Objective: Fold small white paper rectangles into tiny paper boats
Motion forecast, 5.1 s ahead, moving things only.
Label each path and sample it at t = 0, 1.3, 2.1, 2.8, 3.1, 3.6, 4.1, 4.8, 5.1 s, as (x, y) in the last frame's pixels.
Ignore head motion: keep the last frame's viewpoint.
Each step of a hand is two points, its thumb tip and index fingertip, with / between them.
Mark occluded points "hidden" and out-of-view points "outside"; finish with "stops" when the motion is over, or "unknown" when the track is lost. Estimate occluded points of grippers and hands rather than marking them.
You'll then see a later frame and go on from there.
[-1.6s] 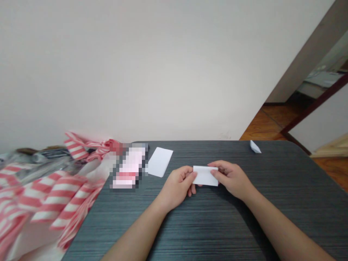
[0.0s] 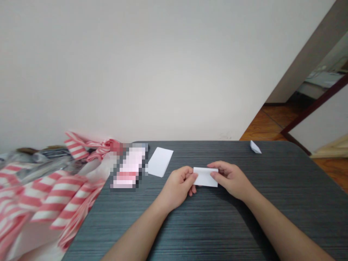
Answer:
folded white paper: (206, 177) (209, 187) (210, 190) (209, 186) (209, 185) (209, 184) (207, 181) (206, 180) (206, 179)
left hand: (199, 175)/(196, 182) (203, 181)/(200, 192) (204, 183)/(200, 194) (202, 181)/(200, 189) (203, 181)/(200, 189) (203, 180)/(200, 188) (200, 178)/(199, 185) (199, 176)/(198, 182) (199, 176)/(197, 181)
right hand: (211, 174)/(206, 170) (205, 178)/(204, 182) (205, 178)/(204, 183) (206, 176)/(205, 181) (207, 174)/(207, 181) (208, 174)/(208, 181) (210, 173)/(210, 180) (211, 172)/(213, 180) (211, 171)/(214, 180)

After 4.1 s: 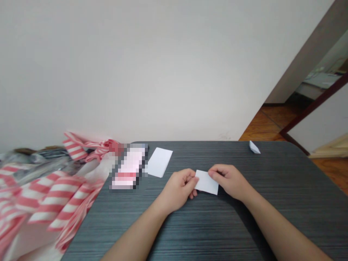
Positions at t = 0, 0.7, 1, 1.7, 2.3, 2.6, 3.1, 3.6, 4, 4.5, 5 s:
folded white paper: (207, 182) (205, 180) (205, 180) (205, 178) (203, 185) (201, 190) (201, 193) (203, 188) (204, 184) (204, 193) (203, 180)
right hand: (210, 174)/(209, 180) (211, 173)/(212, 180) (211, 172)/(214, 180) (212, 170)/(216, 180) (209, 175)/(212, 185) (205, 179)/(209, 189) (205, 180)/(206, 187) (208, 177)/(210, 183) (210, 173)/(212, 179) (206, 177)/(206, 182) (208, 174)/(208, 178)

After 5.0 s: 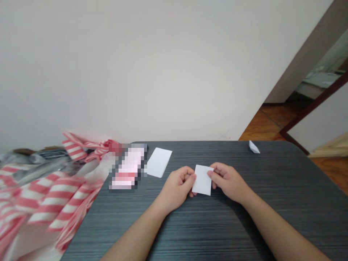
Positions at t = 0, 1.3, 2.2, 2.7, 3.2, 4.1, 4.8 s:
left hand: (198, 175)/(196, 182) (198, 176)/(198, 173) (200, 176)/(201, 184) (201, 177)/(202, 183) (197, 171)/(201, 182) (200, 178)/(199, 185) (201, 183)/(202, 192)
right hand: (207, 173)/(208, 177) (209, 174)/(203, 170) (207, 175)/(203, 174) (207, 175)/(203, 173) (209, 173)/(205, 171) (208, 175)/(204, 174) (205, 178)/(205, 182)

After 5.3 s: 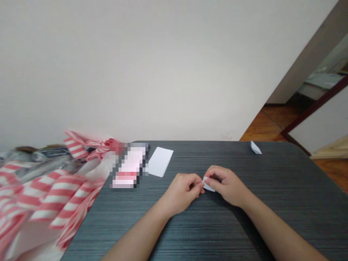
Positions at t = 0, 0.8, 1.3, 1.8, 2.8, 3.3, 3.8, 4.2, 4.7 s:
left hand: (202, 185)/(204, 194) (202, 185)/(204, 194) (202, 186)/(205, 195) (203, 185)/(204, 195) (202, 185)/(203, 193) (203, 183)/(204, 195) (203, 182)/(203, 194) (204, 180)/(203, 187) (201, 178)/(201, 187)

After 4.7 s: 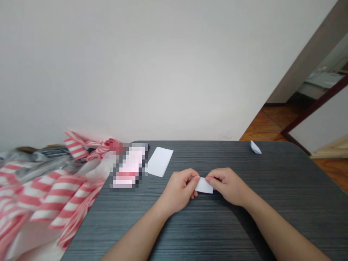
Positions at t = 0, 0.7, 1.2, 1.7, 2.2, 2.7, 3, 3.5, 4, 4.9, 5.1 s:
left hand: (201, 178)/(201, 186) (198, 176)/(199, 183) (202, 182)/(202, 192) (201, 180)/(200, 192) (201, 181)/(201, 196) (202, 183)/(199, 200) (203, 184)/(201, 198) (202, 180)/(200, 195) (201, 177)/(204, 186) stops
right hand: (207, 179)/(209, 189) (210, 178)/(211, 187) (206, 182)/(208, 191) (208, 179)/(209, 186) (208, 177)/(209, 185) (207, 180)/(208, 187) (206, 183)/(208, 189) (209, 176)/(210, 183) (209, 177)/(216, 187) (206, 188)/(206, 184) (205, 190)/(206, 184)

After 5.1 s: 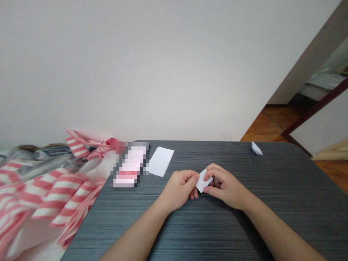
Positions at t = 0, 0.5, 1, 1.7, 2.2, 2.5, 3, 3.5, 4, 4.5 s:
left hand: (202, 176)/(203, 188) (201, 176)/(202, 189) (203, 177)/(203, 190) (204, 177)/(206, 188) (204, 180)/(202, 192) (203, 178)/(202, 192) (203, 178)/(204, 191) (205, 182)/(207, 186) stops
right hand: (205, 190)/(206, 184) (205, 188)/(206, 188) (205, 192)/(206, 187) (209, 179)/(207, 184) (209, 177)/(207, 181) (206, 183)/(205, 169) (207, 181)/(203, 169) (208, 179)/(205, 169) (208, 179)/(205, 168) (206, 181)/(202, 169)

